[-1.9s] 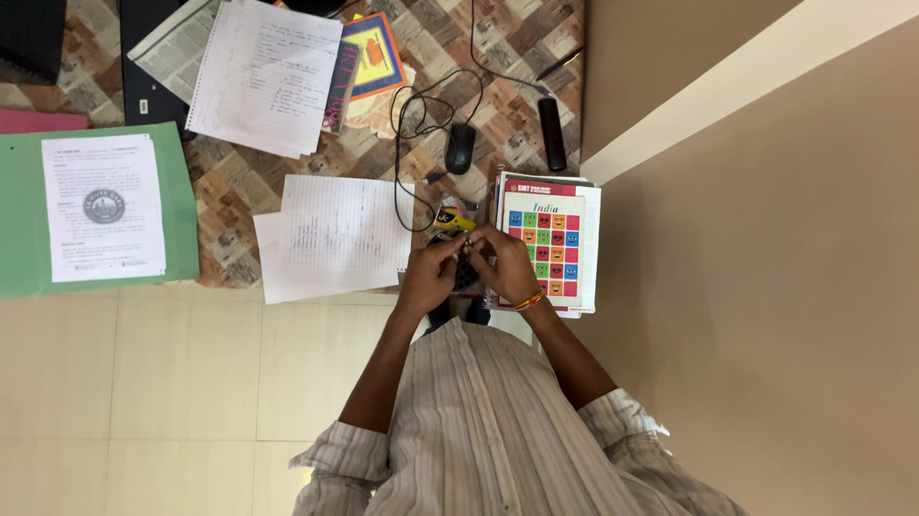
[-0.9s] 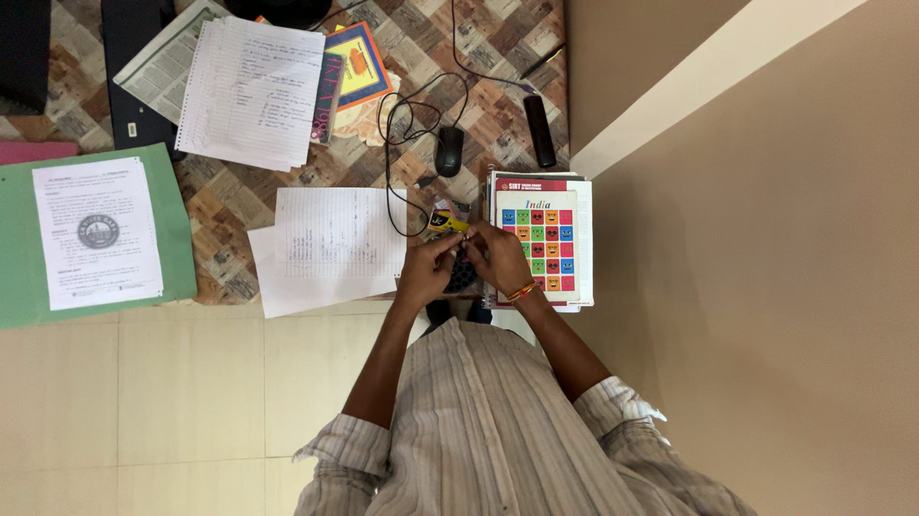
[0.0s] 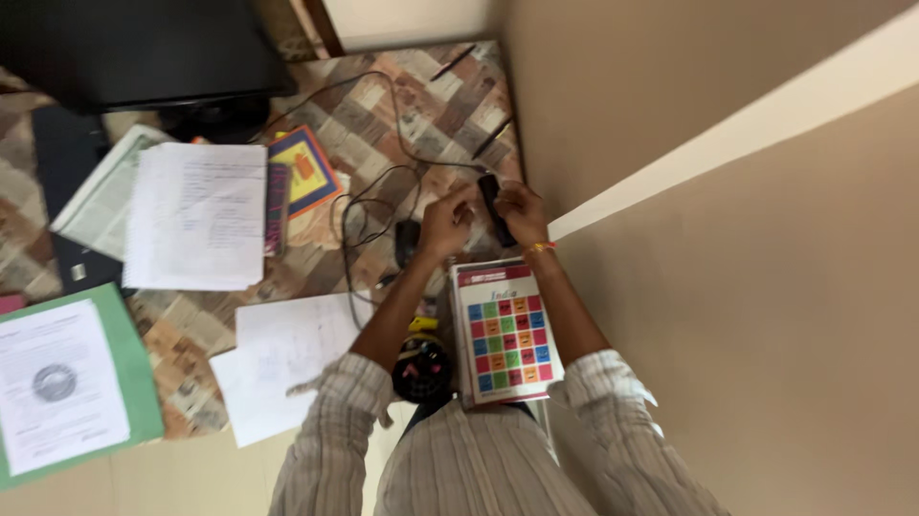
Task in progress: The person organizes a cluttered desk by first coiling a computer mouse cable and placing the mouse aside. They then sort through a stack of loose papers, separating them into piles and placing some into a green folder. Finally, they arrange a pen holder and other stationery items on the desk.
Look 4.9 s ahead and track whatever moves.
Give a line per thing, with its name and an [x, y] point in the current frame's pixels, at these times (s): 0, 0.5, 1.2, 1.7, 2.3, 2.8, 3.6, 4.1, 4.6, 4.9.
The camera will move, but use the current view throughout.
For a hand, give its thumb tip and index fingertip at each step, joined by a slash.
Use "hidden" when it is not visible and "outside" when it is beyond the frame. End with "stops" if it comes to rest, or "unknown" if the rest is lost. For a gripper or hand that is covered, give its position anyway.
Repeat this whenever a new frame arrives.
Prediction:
black pen with gold trim: [492, 138] [499, 148] [470, 202] [438, 375] [429, 389] [431, 380] hidden hidden hidden hidden
left hand: [465, 215]/[468, 189] [490, 159]/[487, 135] [460, 203]/[468, 184] [422, 383]/[431, 364] [417, 404]/[423, 377] [420, 399]/[429, 369] [430, 335]/[431, 306] [447, 153]/[446, 127] [458, 90]/[445, 50] [454, 127]/[457, 105]
right hand: [499, 204]/[500, 189] [495, 165]/[494, 153] [471, 214]/[473, 199] [441, 377]/[442, 359] [433, 385]/[433, 372] [436, 378]/[435, 365] [439, 318]/[440, 300] [473, 160]/[468, 139] [462, 113]/[465, 85] [452, 114]/[448, 97]

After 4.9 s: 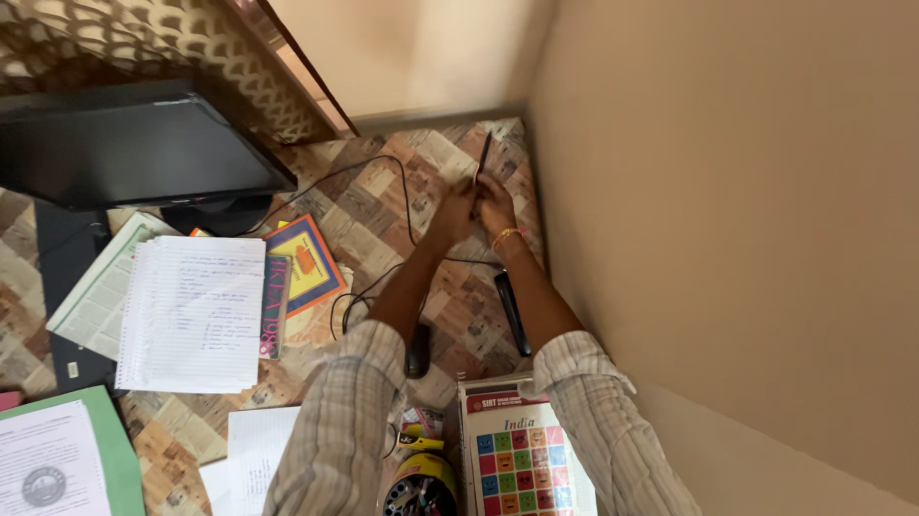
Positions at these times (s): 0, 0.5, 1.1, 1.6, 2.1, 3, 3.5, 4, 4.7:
yellow and black pen holder: [422, 489] [422, 489] [422, 489] [422, 489] [422, 489] [422, 489] [422, 489] [446, 509] outside
dark slim pen: [481, 162] [459, 313] outside outside outside outside outside hidden hidden
left hand: [480, 215]/[483, 192] [455, 385]/[467, 363] outside outside outside outside outside outside outside
right hand: [478, 198]/[474, 178] [466, 360]/[463, 342] outside outside outside outside outside outside/[477, 510] outside

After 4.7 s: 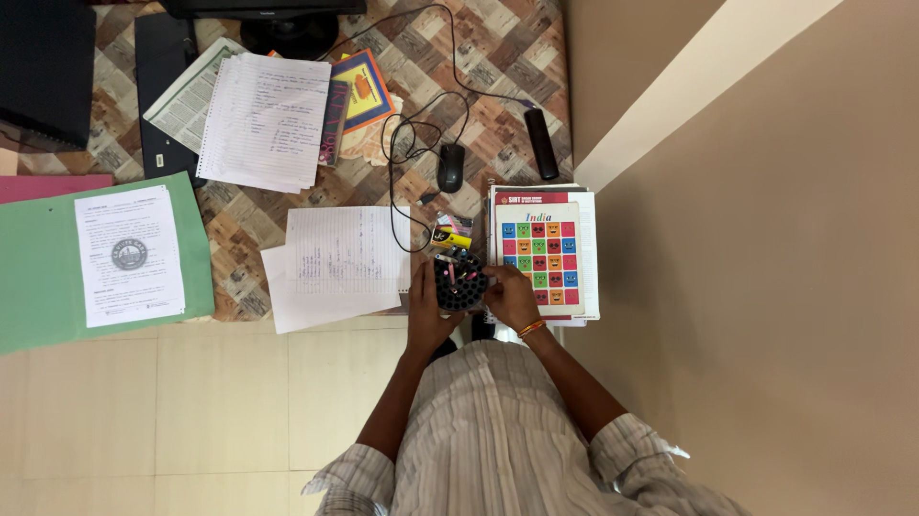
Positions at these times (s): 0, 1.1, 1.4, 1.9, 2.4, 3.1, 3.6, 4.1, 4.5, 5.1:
yellow and black pen holder: [459, 281] [449, 261] [449, 261] [449, 261] [449, 261] [449, 261] [447, 271] [435, 235] [483, 107] [510, 99]
long black case: [540, 143] [538, 134] [538, 128] [460, 133] [500, 162] [510, 166] [513, 156] stops
left hand: [463, 311]/[428, 260] [434, 232]/[428, 193] [435, 232]/[433, 195] [434, 181]/[415, 144] [474, 175]/[475, 157] [449, 180]/[454, 164] [434, 299]/[425, 237] [427, 265]/[410, 202] [473, 136]/[463, 74] [503, 122]/[494, 70]
right hand: [489, 293]/[485, 271] [528, 155]/[547, 142] [530, 149]/[546, 145] [473, 151]/[468, 113] [523, 157]/[512, 139] [535, 164]/[525, 142] [464, 313]/[469, 252] [454, 271]/[465, 202] [499, 137]/[508, 73] [521, 116]/[534, 73]

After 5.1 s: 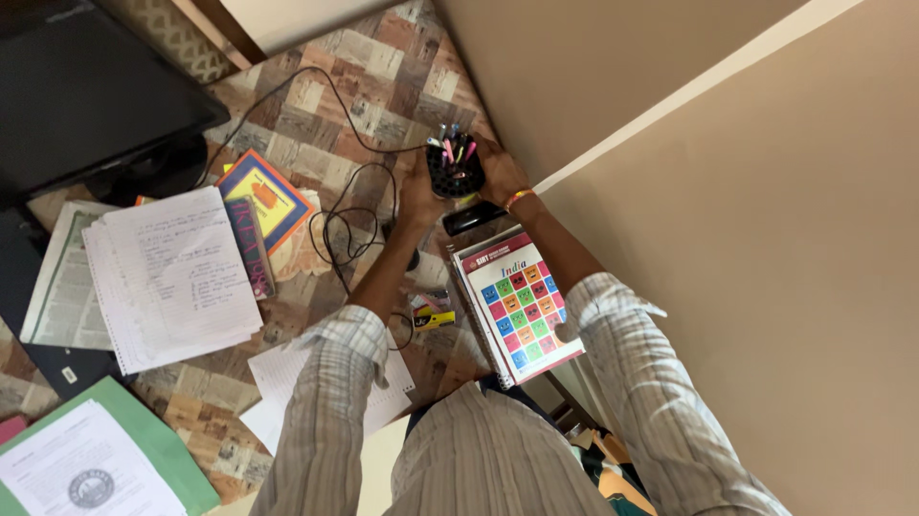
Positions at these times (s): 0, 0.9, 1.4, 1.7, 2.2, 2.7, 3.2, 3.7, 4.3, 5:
yellow and black pen holder: [457, 169] [480, 169] [466, 170] stops
small yellow stationery packets: [434, 314] [434, 314] [434, 314] [434, 314] [419, 316] [420, 306] [423, 337] [414, 251] [423, 190] [411, 184]
left hand: [459, 197]/[427, 144] [474, 202]/[443, 142] [456, 230]/[428, 192] [432, 312]/[419, 288] [389, 412]/[378, 394] [390, 433]/[379, 417] [417, 373]/[401, 350] [402, 260]/[395, 248] [423, 182]/[416, 171] [416, 203]/[395, 164]
right hand: [475, 181]/[473, 132] [503, 188]/[507, 145] [498, 229]/[502, 201] [447, 323]/[438, 307] [428, 355]/[412, 340] [430, 329]/[420, 305] [430, 362]/[427, 330] [444, 284]/[451, 258] [463, 281]/[466, 269] [489, 329]/[490, 314]

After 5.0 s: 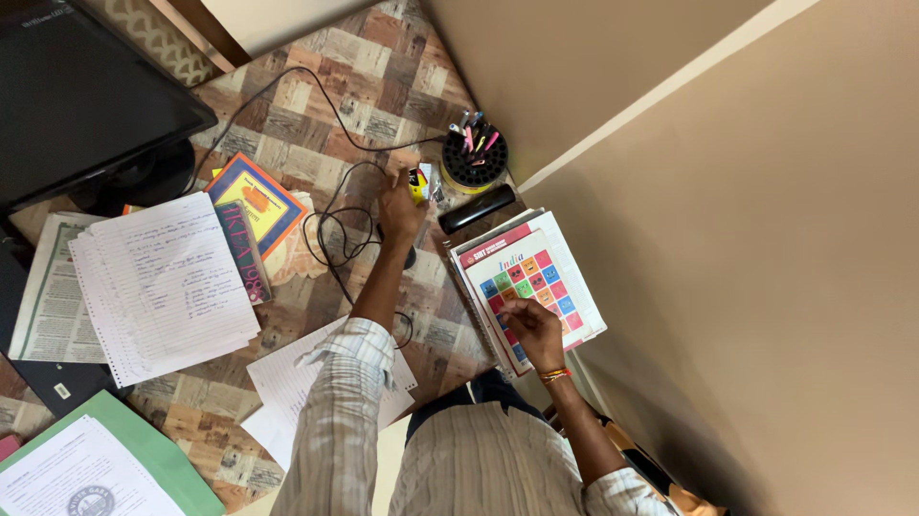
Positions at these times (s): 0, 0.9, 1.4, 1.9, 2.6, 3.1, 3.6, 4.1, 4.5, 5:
black wired mouse: [409, 257] [409, 257] [409, 257] [402, 237] [325, 484] outside outside outside [513, 500] outside
small yellow stationery packets: [421, 183] [400, 212] stops
left hand: [426, 202]/[404, 165] [408, 411]/[409, 391] [370, 492]/[364, 470] [308, 505]/[306, 482] [352, 453]/[353, 416] outside outside outside outside outside
right hand: [508, 318]/[507, 304] [487, 338]/[475, 331] [422, 292]/[411, 264] [394, 262]/[384, 234] [344, 502]/[299, 503] outside outside outside [517, 508]/[542, 504] outside

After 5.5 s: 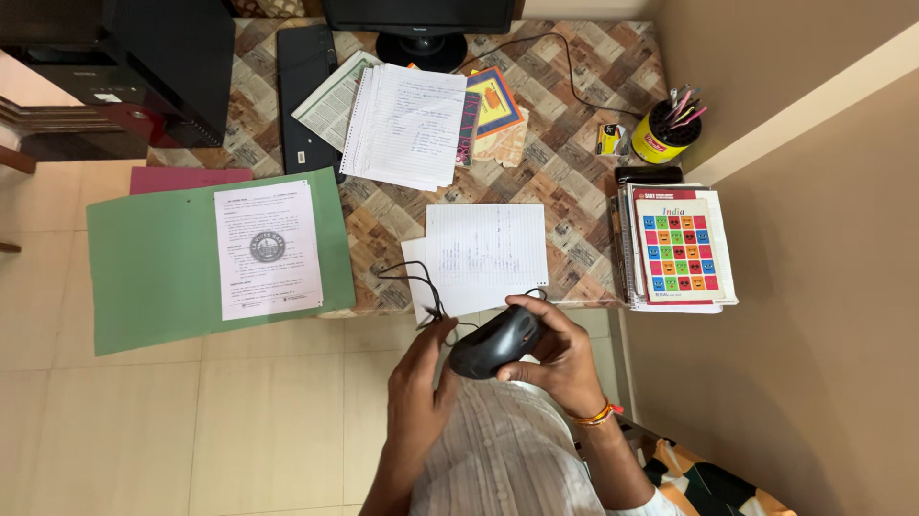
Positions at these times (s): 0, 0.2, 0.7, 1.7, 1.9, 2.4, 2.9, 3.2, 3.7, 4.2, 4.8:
black wired mouse: [494, 343] [496, 342] [474, 363] [406, 355] [474, 433] [403, 355] [457, 383] [394, 326] [385, 281] [374, 231] [442, 265]
left hand: [454, 357]/[448, 320] [443, 358]/[435, 337] [487, 372]/[481, 353] [418, 368]/[418, 327] [461, 481]/[499, 428] [430, 384]/[412, 324] [458, 422]/[482, 355] [423, 332]/[393, 308] [489, 371]/[496, 357] [404, 249]/[376, 206] [425, 260]/[461, 258]
right hand: [498, 377]/[511, 301] [498, 375]/[508, 302] [488, 390]/[477, 325] [511, 369]/[508, 370] [482, 364]/[485, 352] [471, 394]/[472, 386] [442, 332]/[440, 340] [437, 367]/[441, 371] [483, 311]/[484, 310] [454, 301]/[447, 301] [441, 255]/[437, 260]

